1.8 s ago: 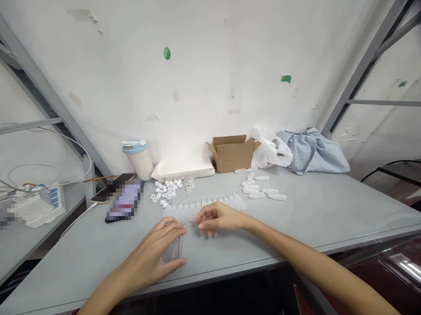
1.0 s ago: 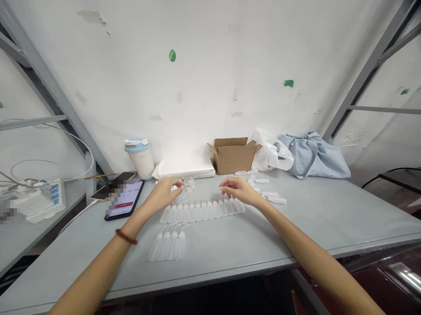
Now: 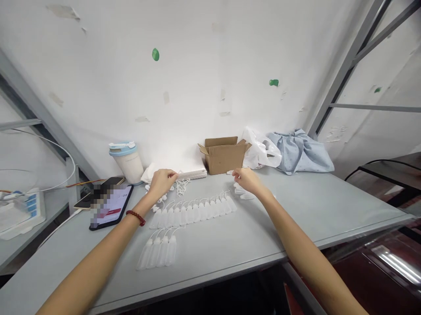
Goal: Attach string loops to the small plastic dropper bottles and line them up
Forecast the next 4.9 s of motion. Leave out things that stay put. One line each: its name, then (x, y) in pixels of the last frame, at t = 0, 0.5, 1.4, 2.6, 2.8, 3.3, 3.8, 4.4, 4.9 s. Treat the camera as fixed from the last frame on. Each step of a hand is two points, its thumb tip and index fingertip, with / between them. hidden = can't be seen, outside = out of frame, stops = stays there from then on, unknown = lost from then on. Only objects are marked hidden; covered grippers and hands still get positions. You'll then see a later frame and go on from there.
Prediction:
small translucent dropper bottle: hidden hidden (226, 181) (200, 192) (202, 194) (201, 196) (202, 200) (202, 201) (200, 205)
white string loop with cap: (179, 174) (172, 178) (184, 184) (189, 191) (190, 191) (191, 191) (194, 193) (201, 183) (201, 185)
left hand: (178, 174)/(179, 179) (170, 180)/(171, 180) (180, 187)/(182, 188) (192, 192)/(191, 195) (193, 193)/(192, 194) (195, 194)/(194, 196) (198, 197)/(195, 202) (195, 196)/(197, 195) (199, 214)/(203, 200)
right hand: (239, 179)/(233, 177) (242, 191)/(235, 188) (221, 184)/(218, 181) (201, 198)/(207, 192) (201, 200)/(205, 193) (199, 204)/(200, 193) (199, 205)/(196, 197) (197, 198)/(195, 197) (198, 201)/(193, 202)

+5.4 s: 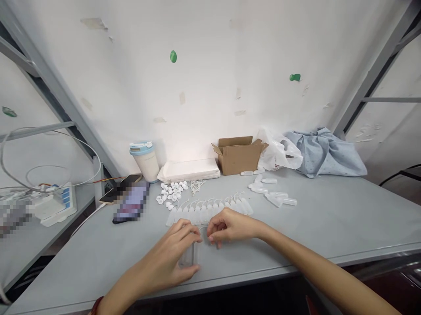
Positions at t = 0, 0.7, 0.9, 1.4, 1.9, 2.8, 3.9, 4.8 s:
small translucent dropper bottle: hidden hidden hidden hidden hidden hidden (250, 184) (220, 194)
white string loop with cap: hidden hidden hidden hidden (192, 185) (192, 183) (191, 180) (204, 186)
left hand: (195, 265)/(205, 247) (194, 264)/(204, 244) (195, 220)/(198, 216) (196, 190)/(195, 191) (190, 191)/(193, 188) (187, 183)/(192, 182) (191, 182)/(194, 182) (208, 185)/(208, 187)
right hand: (211, 240)/(209, 244) (211, 234)/(211, 234) (215, 217)/(216, 221) (248, 178)/(246, 181) (255, 183)/(247, 180) (253, 185)/(246, 183) (258, 187)/(248, 183) (221, 198)/(216, 190)

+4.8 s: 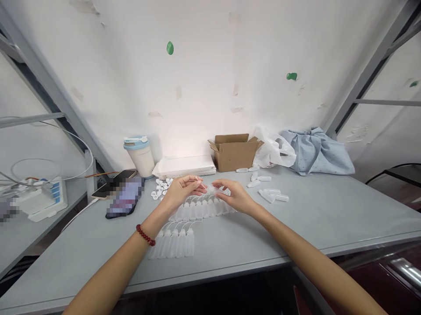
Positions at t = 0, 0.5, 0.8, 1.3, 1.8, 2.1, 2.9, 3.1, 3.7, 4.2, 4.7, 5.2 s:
small translucent dropper bottle: (214, 190) (214, 193) (213, 195) (211, 196) (210, 195) (210, 193) (215, 193) (215, 191) (216, 190) (218, 190) (220, 195) (220, 197)
white string loop with cap: (199, 181) (202, 183) (202, 182) (205, 181) (203, 180) (198, 178) (191, 178) (191, 187) (192, 187) (193, 188) (191, 190) (192, 192)
left hand: (203, 180)/(202, 182) (209, 190)/(207, 188) (210, 192)/(209, 192) (210, 191)/(210, 196) (208, 188)/(209, 192) (205, 183)/(204, 188) (201, 179)/(203, 183) (209, 188)/(207, 188) (212, 190)/(211, 188) (213, 191)/(210, 193) (212, 193)/(208, 197) (213, 198)/(207, 202)
right hand: (215, 194)/(211, 185) (212, 197)/(208, 188) (211, 199)/(207, 190) (208, 200)/(207, 191) (209, 198)/(208, 190) (210, 196)/(208, 188) (216, 189)/(211, 182) (214, 190)/(213, 181) (214, 191)/(213, 187) (215, 192)/(211, 189) (212, 195)/(207, 193) (213, 197)/(207, 197)

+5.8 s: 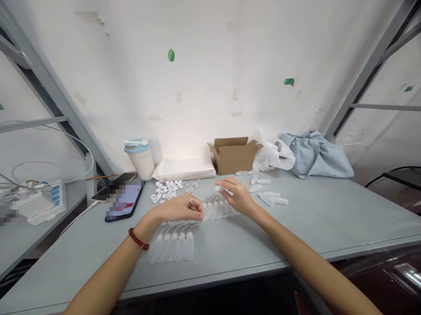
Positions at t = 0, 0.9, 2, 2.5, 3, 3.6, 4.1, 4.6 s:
small translucent dropper bottle: (223, 190) (223, 190) (211, 198) (212, 199) (211, 201) (215, 199) (213, 206) (199, 248)
white string loop with cap: (192, 203) (196, 198) (198, 183) (202, 185) (206, 188) (215, 180) (215, 194) (204, 224)
left hand: (204, 219)/(201, 224) (205, 210)/(202, 214) (205, 184)/(211, 181) (210, 186)/(213, 184) (213, 193)/(214, 199) (217, 207)/(219, 190) (214, 212)/(219, 195) (199, 258)/(206, 236)
right hand: (220, 188)/(214, 186) (220, 189)/(214, 186) (206, 205)/(205, 201) (206, 206)/(202, 194) (207, 203)/(203, 194) (212, 189)/(211, 191) (209, 195)/(209, 198) (204, 224)/(207, 231)

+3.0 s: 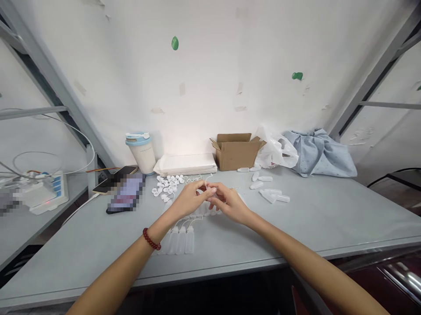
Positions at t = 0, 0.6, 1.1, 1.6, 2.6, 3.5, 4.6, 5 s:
small translucent dropper bottle: (212, 196) (217, 194) (214, 201) (201, 241) hidden (197, 240) stops
white string loop with cap: (207, 183) (217, 176) (216, 189) (205, 218) (202, 220) stops
left hand: (215, 188)/(216, 194) (219, 202)/(221, 186) (216, 207)/(222, 190) (200, 251)/(207, 230) (185, 195)/(188, 195) (187, 185)/(187, 188) (196, 183)/(196, 185) (194, 179)/(193, 182)
right hand: (209, 198)/(205, 188) (214, 184)/(212, 186) (211, 190)/(210, 193) (206, 218)/(208, 225) (214, 195)/(214, 201) (251, 174)/(245, 170) (251, 177)/(242, 168) (252, 178)/(240, 173)

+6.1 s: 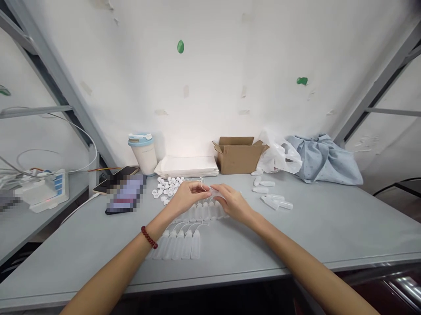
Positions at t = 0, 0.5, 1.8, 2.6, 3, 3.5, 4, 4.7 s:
small translucent dropper bottle: (216, 193) (215, 193) (211, 199) (211, 208) (203, 252) (205, 246) (209, 247) (209, 247)
white string loop with cap: (203, 182) (200, 185) (209, 182) (213, 185) (211, 196) (208, 210) (205, 226) (205, 226)
left hand: (211, 193)/(210, 193) (212, 193)/(212, 192) (207, 192)/(203, 191) (213, 215)/(219, 200) (204, 267)/(211, 245) (209, 263)/(214, 237) (189, 181)/(193, 181) (188, 180)/(191, 181)
right hand: (217, 196)/(208, 188) (216, 195)/(208, 189) (210, 198)/(211, 196) (215, 200)/(214, 199) (223, 192)/(221, 193) (228, 186)/(226, 187) (243, 182)/(239, 177) (249, 175)/(253, 173)

